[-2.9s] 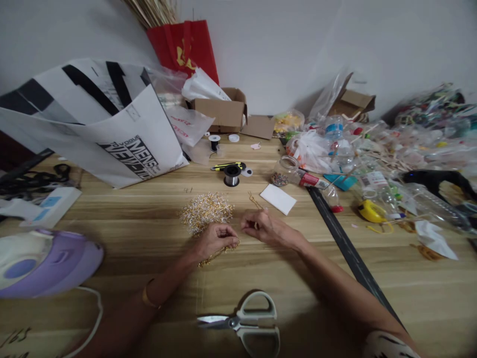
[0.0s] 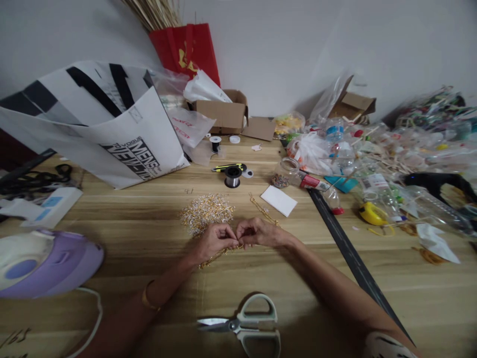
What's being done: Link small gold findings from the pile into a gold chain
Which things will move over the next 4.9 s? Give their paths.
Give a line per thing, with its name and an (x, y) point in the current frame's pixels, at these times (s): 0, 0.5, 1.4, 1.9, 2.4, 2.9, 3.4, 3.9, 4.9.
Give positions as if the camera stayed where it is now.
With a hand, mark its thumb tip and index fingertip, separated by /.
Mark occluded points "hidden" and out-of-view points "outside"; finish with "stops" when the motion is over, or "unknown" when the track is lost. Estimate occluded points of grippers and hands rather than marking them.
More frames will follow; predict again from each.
right hand: (240, 244)/(238, 244) (242, 246)/(241, 244) (239, 241)/(239, 244) (241, 239)/(240, 242) (238, 241)/(238, 244) (240, 239)/(240, 242) (241, 238)/(242, 242) (241, 238)/(240, 240) (238, 226)/(243, 235)

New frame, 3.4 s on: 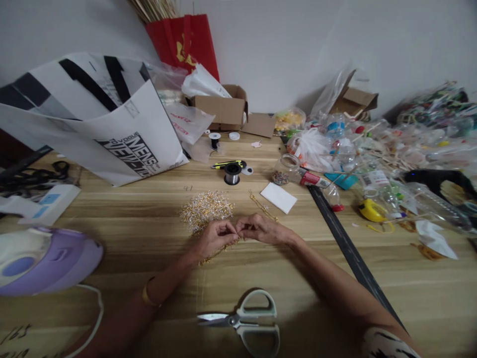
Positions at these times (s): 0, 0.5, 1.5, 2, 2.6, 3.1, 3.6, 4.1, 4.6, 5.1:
right hand: (241, 235)/(241, 239) (240, 235)/(240, 237) (238, 223)/(243, 232) (238, 231)/(241, 235) (237, 231)/(239, 233) (240, 231)/(241, 234) (241, 235)/(240, 238) (241, 240)/(241, 244) (241, 234)/(241, 236) (239, 236)/(237, 237)

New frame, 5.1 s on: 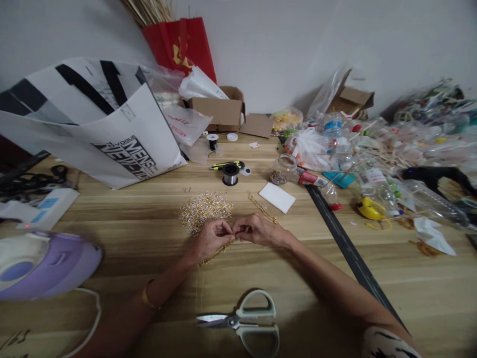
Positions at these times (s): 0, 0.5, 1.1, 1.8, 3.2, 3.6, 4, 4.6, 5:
left hand: (236, 239)/(230, 235) (236, 237)/(232, 236) (236, 240)/(231, 237) (232, 234)/(232, 237) (231, 231)/(231, 233) (232, 230)/(233, 229) (229, 226)/(229, 227) stops
right hand: (237, 237)/(235, 238) (239, 236)/(236, 236) (236, 237)/(234, 241) (235, 237)/(236, 236) (233, 236)/(234, 234) (234, 230)/(236, 231) (235, 226)/(237, 228) (238, 219)/(241, 221) (237, 221)/(241, 224)

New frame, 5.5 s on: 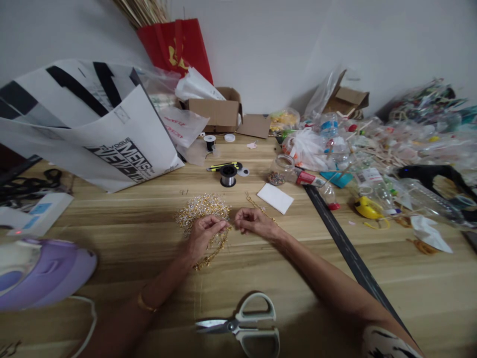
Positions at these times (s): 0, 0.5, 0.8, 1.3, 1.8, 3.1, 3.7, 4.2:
right hand: (234, 224)/(237, 225) (231, 224)/(235, 226) (232, 222)/(235, 225) (231, 224)/(234, 226) (229, 224)/(233, 229) (230, 230)/(222, 224) (230, 230)/(229, 230) (231, 228)/(231, 231)

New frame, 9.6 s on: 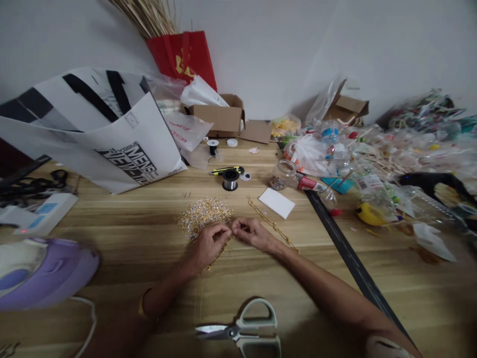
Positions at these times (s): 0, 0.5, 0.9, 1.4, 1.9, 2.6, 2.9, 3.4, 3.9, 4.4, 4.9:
left hand: (231, 233)/(232, 238) (230, 230)/(229, 235) (229, 229)/(228, 234) (228, 228)/(228, 233) (225, 227)/(226, 232) (227, 227)/(224, 233) (227, 225)/(225, 231) (227, 225)/(226, 230) stops
right hand: (231, 230)/(235, 235) (232, 230)/(235, 234) (233, 229)/(237, 232) (235, 226)/(240, 229) (236, 226)/(241, 229) (237, 226)/(240, 229) (239, 223)/(235, 224) (235, 238)/(231, 234) (236, 229)/(236, 232) stops

